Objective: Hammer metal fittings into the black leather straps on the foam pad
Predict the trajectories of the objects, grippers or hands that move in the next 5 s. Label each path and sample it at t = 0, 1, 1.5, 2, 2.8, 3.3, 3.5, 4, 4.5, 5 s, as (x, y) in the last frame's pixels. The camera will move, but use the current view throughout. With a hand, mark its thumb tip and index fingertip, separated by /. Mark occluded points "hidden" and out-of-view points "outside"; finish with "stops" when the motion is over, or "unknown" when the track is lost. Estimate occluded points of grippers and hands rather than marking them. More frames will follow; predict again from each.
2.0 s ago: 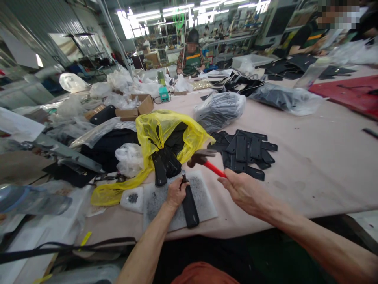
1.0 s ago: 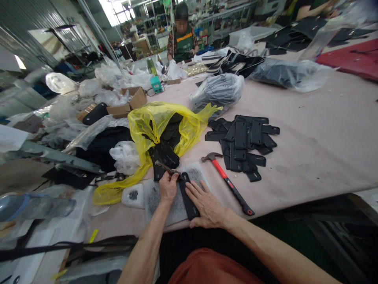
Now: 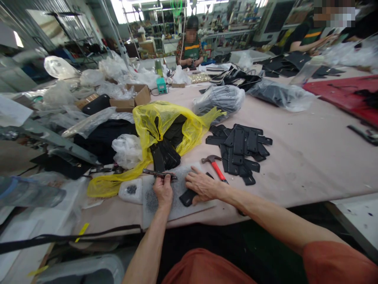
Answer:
claw hammer with red and black handle: (221, 176) (221, 176) (221, 176) (221, 176) (221, 176) (221, 174) (222, 177) (232, 148) (217, 167) (224, 164)
metal punch tool: (159, 174) (161, 173) (165, 173) (173, 169) (177, 171) (183, 172) (183, 172) (185, 172) (185, 173) (184, 170)
black leather strap: (194, 190) (190, 177) (186, 173) (183, 167) stops
left hand: (168, 174)/(170, 174) (170, 174)/(171, 173) (173, 174)/(175, 174) (181, 174)/(182, 172) (185, 175)/(186, 173) stops
right hand: (191, 201)/(190, 188) (192, 185)/(186, 187) (191, 191)/(190, 176) (192, 182)/(187, 169) (192, 181)/(188, 167) (216, 176)/(217, 170) (222, 181)/(222, 180) (226, 161)/(229, 168) (216, 167)/(224, 174) (222, 169)/(226, 178)

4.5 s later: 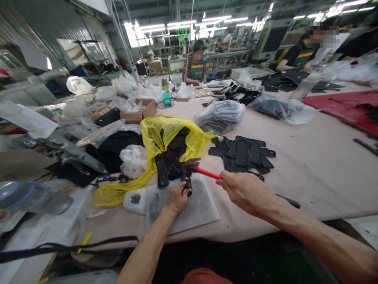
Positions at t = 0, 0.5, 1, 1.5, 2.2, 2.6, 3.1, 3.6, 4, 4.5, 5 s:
claw hammer with red and black handle: (220, 178) (227, 176) (222, 189) (222, 189) (222, 189) (222, 189) (222, 189) (222, 189) (221, 187) (221, 194) (221, 194)
metal punch tool: (188, 183) (187, 180) (183, 181) (173, 183) (174, 181) (175, 182) (175, 182) (177, 181) (175, 181) stops
black leather strap: (185, 177) (185, 177) (185, 177) (186, 177) (185, 177) (186, 178) (187, 177) (194, 180) stops
left hand: (188, 188)/(190, 186) (188, 188)/(190, 186) (188, 187)/(190, 184) (179, 187)/(181, 185) stops
right hand: (218, 178)/(226, 185) (224, 180)/(228, 189) (196, 190)/(194, 179) (195, 187)/(193, 176) (189, 190)/(189, 190) (199, 192)/(196, 191) (190, 192)/(189, 188) (189, 200)/(186, 202) (216, 192)/(215, 196) (267, 264)/(262, 259) (199, 172)/(203, 170)

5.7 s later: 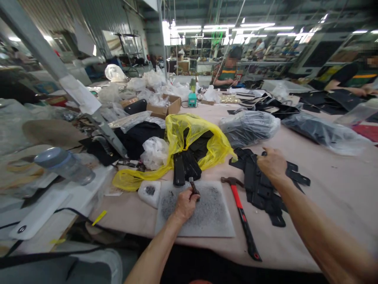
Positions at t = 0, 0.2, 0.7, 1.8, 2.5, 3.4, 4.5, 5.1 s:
metal punch tool: (194, 187) (195, 191) (196, 188) (193, 186) (192, 185) (201, 185) stops
black leather strap: (179, 170) (179, 170) (180, 170) (204, 177) (214, 173) (209, 220) stops
left hand: (196, 195)/(199, 194) (197, 197)/(199, 196) (197, 197)/(199, 196) (197, 193)/(198, 192) (197, 192)/(198, 191) (209, 192)/(210, 190) stops
right hand: (253, 156)/(254, 151) (203, 167)/(199, 165) (183, 182)/(174, 180) (202, 177)/(208, 172) (220, 174)/(220, 166) (217, 213)/(214, 200) (214, 215)/(216, 200) (214, 218)/(216, 200)

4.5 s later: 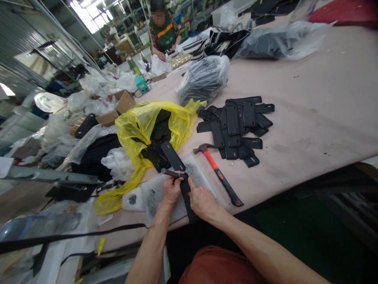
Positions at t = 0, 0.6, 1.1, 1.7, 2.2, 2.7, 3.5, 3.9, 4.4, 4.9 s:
claw hammer with red and black handle: (217, 170) (217, 170) (217, 170) (217, 170) (217, 171) (215, 160) (203, 170) (213, 166) (215, 162) (228, 172)
metal punch tool: (172, 174) (172, 173) (176, 175) (178, 174) (181, 172) (181, 175) (181, 174) (181, 173) (177, 171) (164, 172)
left hand: (181, 177)/(183, 174) (180, 176)/(182, 173) (181, 178)/(183, 174) (181, 179)/(184, 175) (182, 180)/(184, 176) (182, 180)/(183, 176) (182, 179)/(183, 175) (182, 179)/(183, 176) (181, 178)/(183, 175) (173, 176)/(174, 174)
right hand: (191, 193)/(190, 178) (190, 197)/(190, 178) (190, 198)/(190, 179) (192, 193)/(193, 182) (217, 176)/(217, 173) (208, 164)/(213, 170) (193, 177)/(208, 181) (203, 174)/(215, 179) (207, 179)/(205, 165) (190, 219)/(185, 192)

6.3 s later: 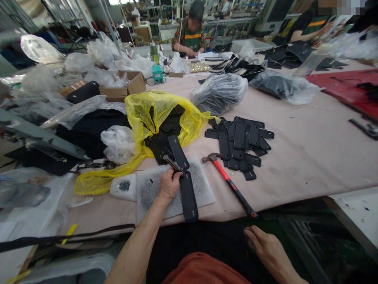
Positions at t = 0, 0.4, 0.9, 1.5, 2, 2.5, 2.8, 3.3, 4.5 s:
claw hammer with red and black handle: (227, 178) (227, 178) (227, 178) (227, 178) (227, 178) (227, 178) (227, 178) (227, 178) (253, 156)
metal punch tool: (174, 165) (173, 165) (171, 169) (173, 168) (172, 168) (175, 169) (176, 168) (182, 166) (188, 167)
black leather strap: (188, 196) (188, 196) (189, 190) (188, 185) (187, 167) (186, 165) (187, 164) (188, 163) (184, 164)
left hand: (179, 173)/(181, 170) (179, 173)/(182, 170) (179, 173)/(181, 170) (181, 174)/(183, 172) (182, 174)/(184, 172) (184, 174)/(185, 171) (186, 173)/(187, 170) stops
right hand: (247, 230)/(247, 240) (242, 228)/(238, 225) (188, 205)/(186, 187) (191, 205)/(191, 184) (193, 183)/(189, 169) (195, 179)/(190, 169) (195, 179)/(190, 169) (195, 179)/(190, 169) (250, 170)/(250, 175)

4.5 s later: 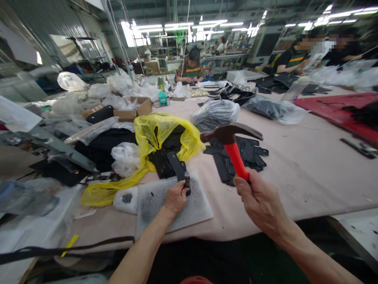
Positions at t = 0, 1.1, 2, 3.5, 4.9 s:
claw hammer with red and black handle: (241, 170) (242, 187) (225, 199) stops
metal punch tool: (187, 181) (187, 180) (168, 174) (174, 179) (169, 178)
left hand: (186, 189)/(189, 185) (186, 188)/(188, 185) (177, 181)/(178, 181) (177, 186)/(179, 184) (175, 184)/(177, 182)
right hand: (235, 182)/(237, 187) (244, 194)/(250, 201) (190, 194)/(188, 184) (277, 264)/(275, 269) (195, 157)/(197, 156)

